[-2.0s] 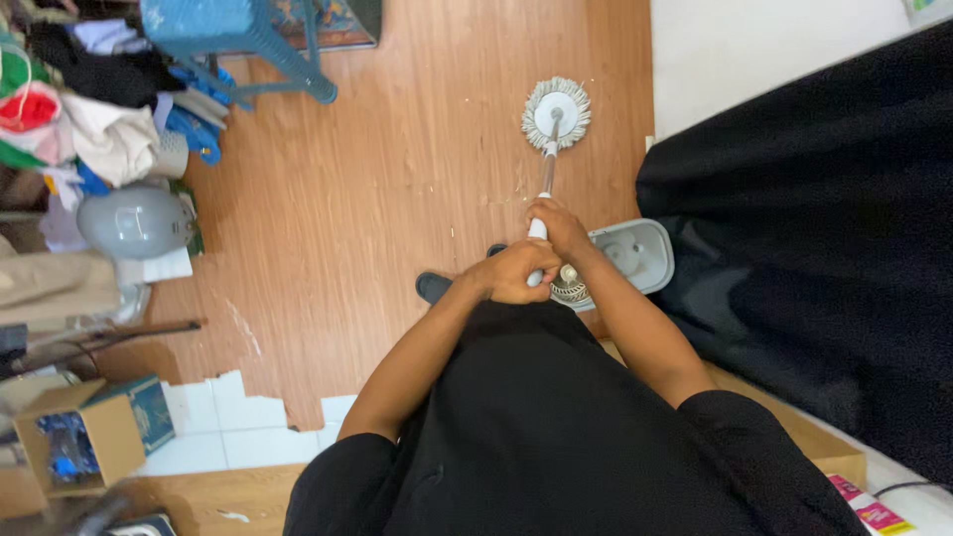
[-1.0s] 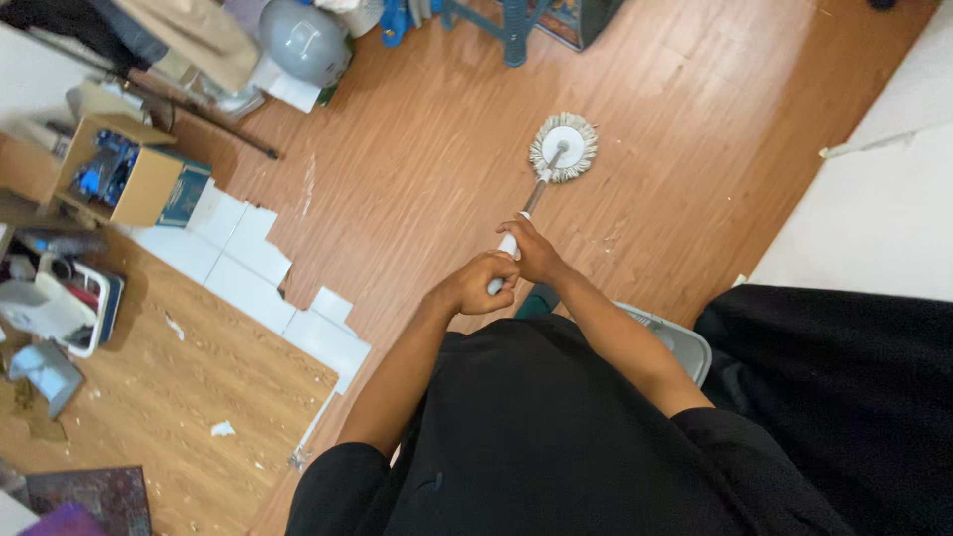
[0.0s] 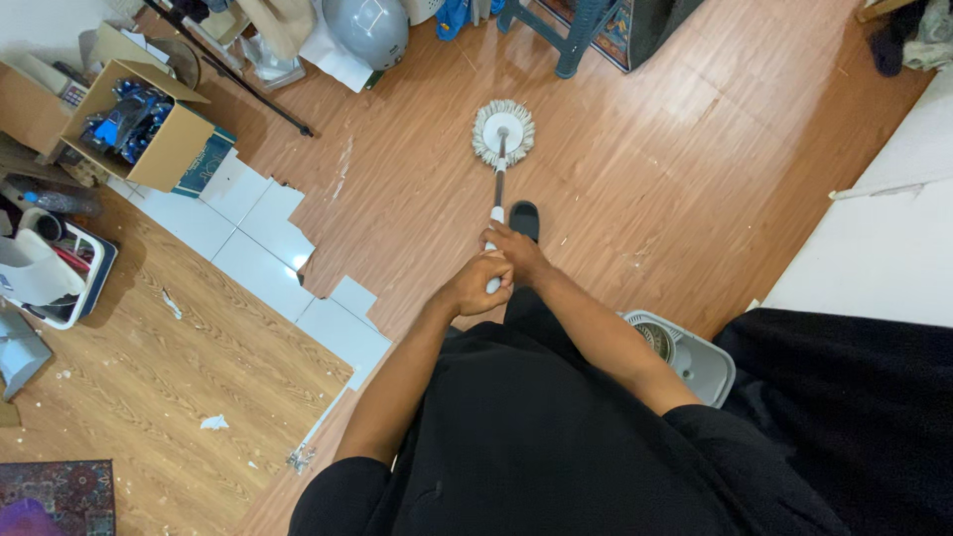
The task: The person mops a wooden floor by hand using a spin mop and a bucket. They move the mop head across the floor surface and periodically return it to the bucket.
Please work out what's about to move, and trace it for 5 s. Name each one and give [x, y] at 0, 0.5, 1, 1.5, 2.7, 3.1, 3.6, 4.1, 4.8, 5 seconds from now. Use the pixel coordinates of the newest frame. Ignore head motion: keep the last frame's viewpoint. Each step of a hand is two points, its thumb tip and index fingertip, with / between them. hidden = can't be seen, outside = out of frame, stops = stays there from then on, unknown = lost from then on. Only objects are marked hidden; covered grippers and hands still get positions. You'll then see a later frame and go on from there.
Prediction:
spin mop with round white head: [503, 136] outside outside [520, 69] outside outside [460, 98] [589, 141] [868, 266] [898, 294]
left hand: [506, 292]/[498, 285] [559, 154]/[550, 146] [575, 115]/[565, 108] [518, 235]/[507, 229] [564, 126]/[556, 120] [536, 149]/[526, 142] [482, 245]/[472, 240] [551, 282]/[546, 275] [762, 349]/[759, 336] [790, 361]/[786, 348]
right hand: [483, 264]/[483, 245] [532, 141]/[532, 126] [546, 100]/[544, 88] [495, 210]/[495, 195] [533, 123]/[531, 107] [511, 142]/[508, 128] [454, 228]/[453, 213] [532, 254]/[536, 240] [735, 312]/[745, 306] [761, 326]/[770, 322]

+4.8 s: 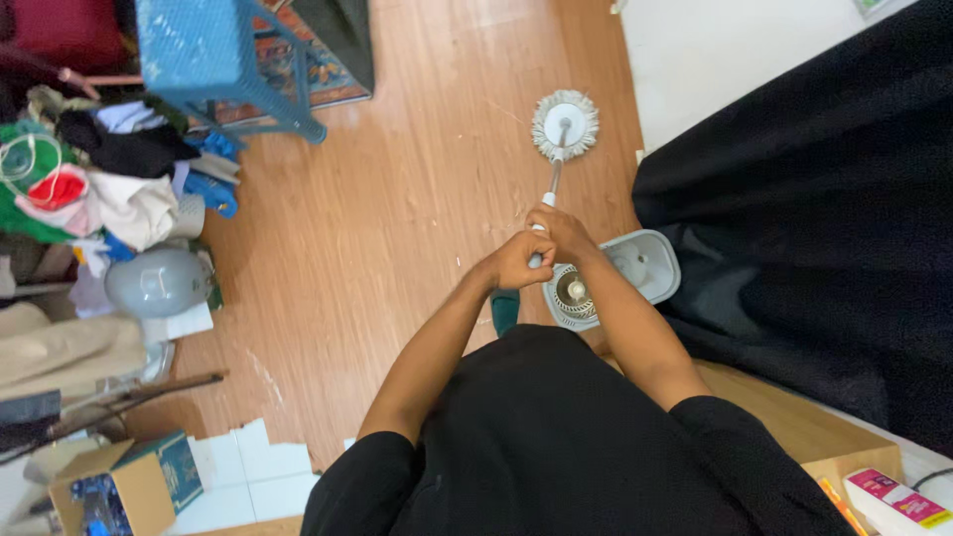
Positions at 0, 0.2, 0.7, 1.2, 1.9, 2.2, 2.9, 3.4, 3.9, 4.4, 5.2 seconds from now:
spin mop with round white head: [564, 127] [612, 118] [557, 123] [265, 227] [307, 254] [428, 226] [618, 243] [346, 247] [246, 302] [355, 300] [603, 282]
left hand: [550, 275]/[538, 267] [581, 258]/[570, 250] [478, 239]/[467, 244] [309, 340]/[297, 341] [345, 386]/[332, 389] [456, 379]/[444, 376] [549, 351]/[533, 347] [370, 392]/[356, 397] [315, 440]/[302, 446] [397, 456]/[380, 457] [552, 394]/[536, 394]
right hand: [528, 241]/[532, 227] [562, 225]/[566, 215] [480, 215]/[485, 202] [301, 305]/[304, 296] [336, 343]/[338, 331] [439, 321]/[438, 312] [545, 309]/[550, 296] [357, 347]/[353, 330] [306, 360]/[309, 367] [383, 391]/[384, 381] [546, 344]/[550, 333]

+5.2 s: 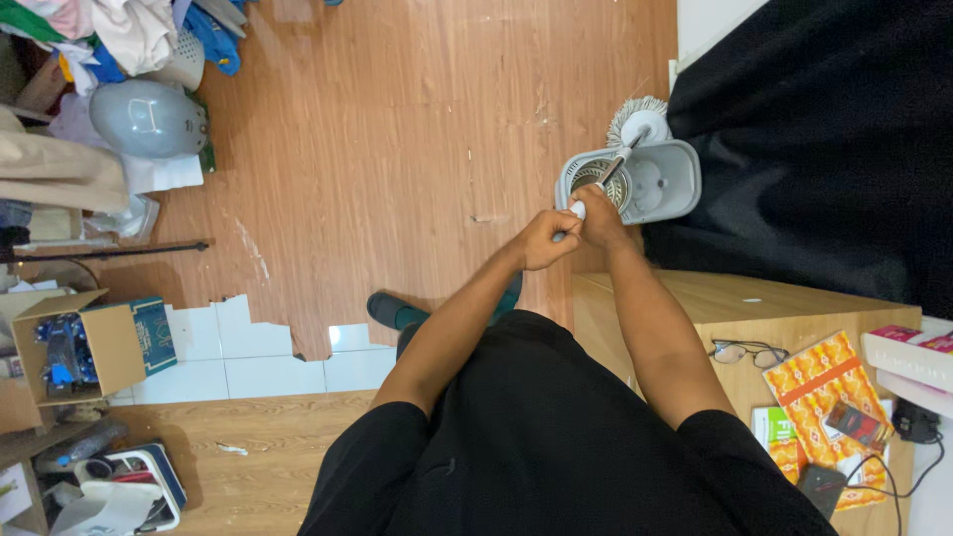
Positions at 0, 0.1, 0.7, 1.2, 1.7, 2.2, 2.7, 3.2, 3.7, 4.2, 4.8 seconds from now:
spin mop with round white head: [643, 131] [632, 133] [439, 171] [240, 259] [284, 300] [481, 266] [556, 285] [428, 325] [216, 423] [261, 460] [533, 429]
left hand: [577, 241]/[560, 241] [564, 239]/[547, 238] [395, 301]/[380, 316] [295, 413]/[287, 429] [363, 454]/[352, 466] [498, 402]/[481, 413] [555, 425]/[533, 429] [427, 457]/[408, 470] outside outside outside
right hand: [568, 213]/[574, 201] [558, 214]/[560, 199] [408, 273]/[405, 260] [307, 357]/[297, 350] [359, 385]/[351, 380] [476, 352]/[474, 336] [528, 362]/[526, 347] [422, 409]/[413, 384] [318, 487]/[293, 471] [316, 514]/[306, 505] [480, 475]/[479, 464]

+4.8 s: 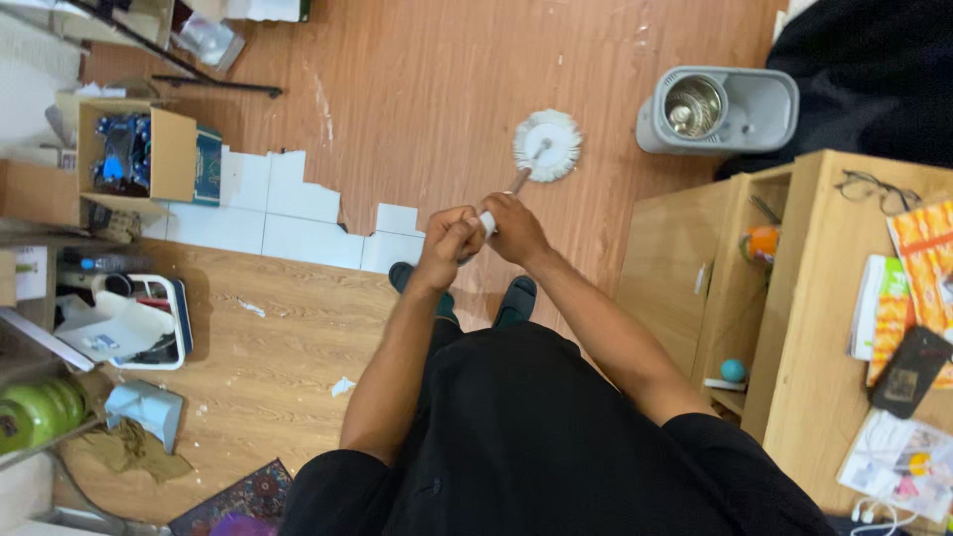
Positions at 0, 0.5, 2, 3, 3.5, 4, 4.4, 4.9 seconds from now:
spin mop with round white head: [545, 146] [615, 183] [464, 324] [538, 400] [518, 245] [499, 121] outside outside
left hand: [471, 219]/[464, 242] [536, 257]/[523, 273] [525, 440]/[505, 450] outside [539, 418]/[516, 418] [533, 290]/[507, 287] [516, 148]/[487, 145] outside
right hand: [482, 229]/[483, 212] [531, 247]/[535, 238] [488, 403]/[488, 391] [528, 458]/[525, 447] [503, 337]/[498, 326] [502, 218]/[494, 208] [492, 100]/[484, 96] outside

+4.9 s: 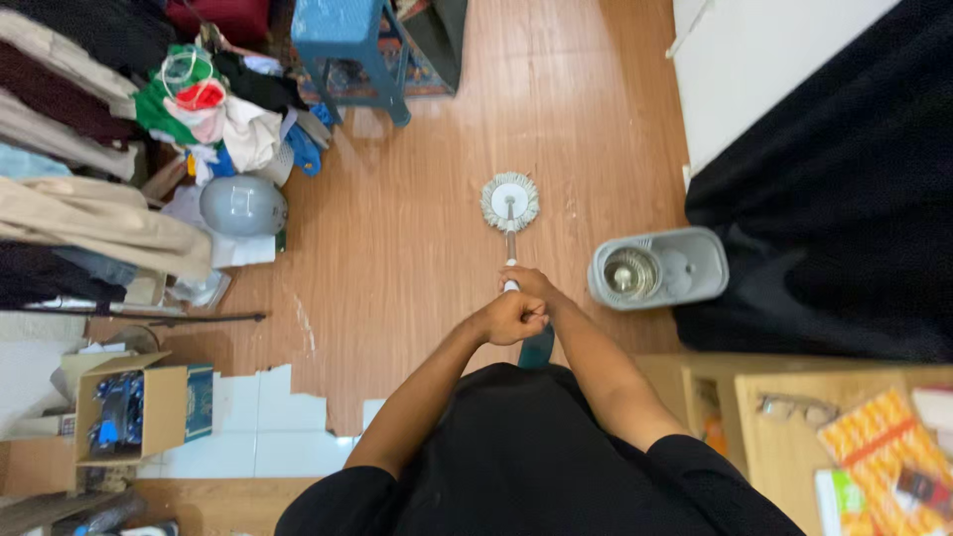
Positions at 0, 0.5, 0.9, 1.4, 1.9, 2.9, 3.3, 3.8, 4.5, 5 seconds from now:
spin mop with round white head: [509, 203] [537, 100] [530, 3] outside outside outside outside outside outside outside
left hand: [544, 324]/[519, 321] [588, 211]/[566, 208] [577, 107]/[559, 99] outside outside outside outside outside outside outside
right hand: [506, 287]/[499, 284] [539, 199]/[532, 196] [531, 101]/[522, 102] [527, 33]/[522, 25] outside outside outside outside outside outside

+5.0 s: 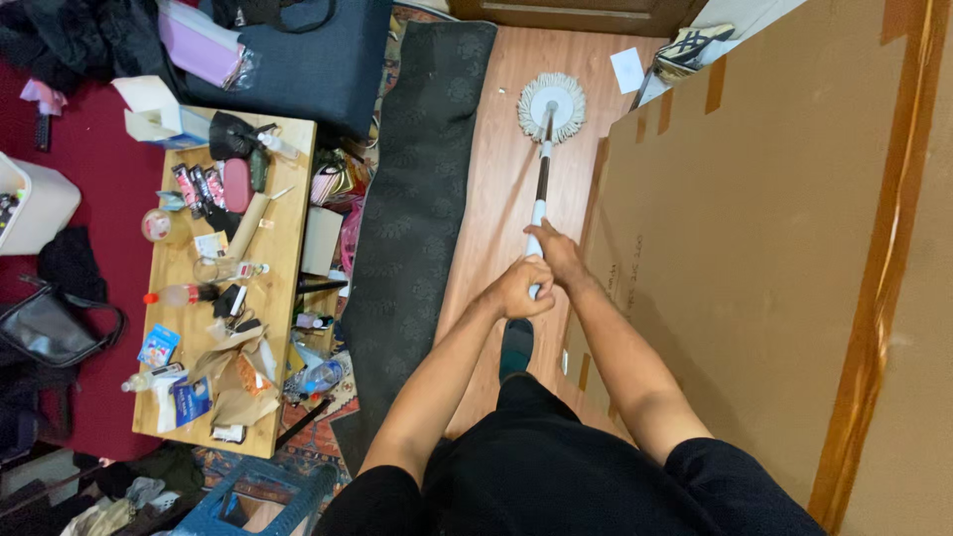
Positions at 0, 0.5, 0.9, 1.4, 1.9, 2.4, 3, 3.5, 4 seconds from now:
spin mop with round white head: [551, 109] [508, 208] [470, 310] [487, 268] [498, 108] [499, 75] [469, 218] [463, 240] [545, 80]
left hand: [548, 298]/[534, 295] [503, 403]/[488, 399] [467, 490]/[451, 483] [492, 454]/[480, 449] [524, 287]/[510, 284] [502, 263]/[488, 261] [440, 425]/[425, 423] [444, 451]/[431, 444] [533, 248]/[519, 242]
right hand: [534, 250]/[526, 227] [501, 337]/[492, 314] [466, 410]/[462, 383] [485, 367]/[477, 362] [503, 243]/[497, 232] [490, 225]/[484, 212] [447, 353]/[438, 339] [449, 372]/[445, 354] [518, 215]/[516, 197]

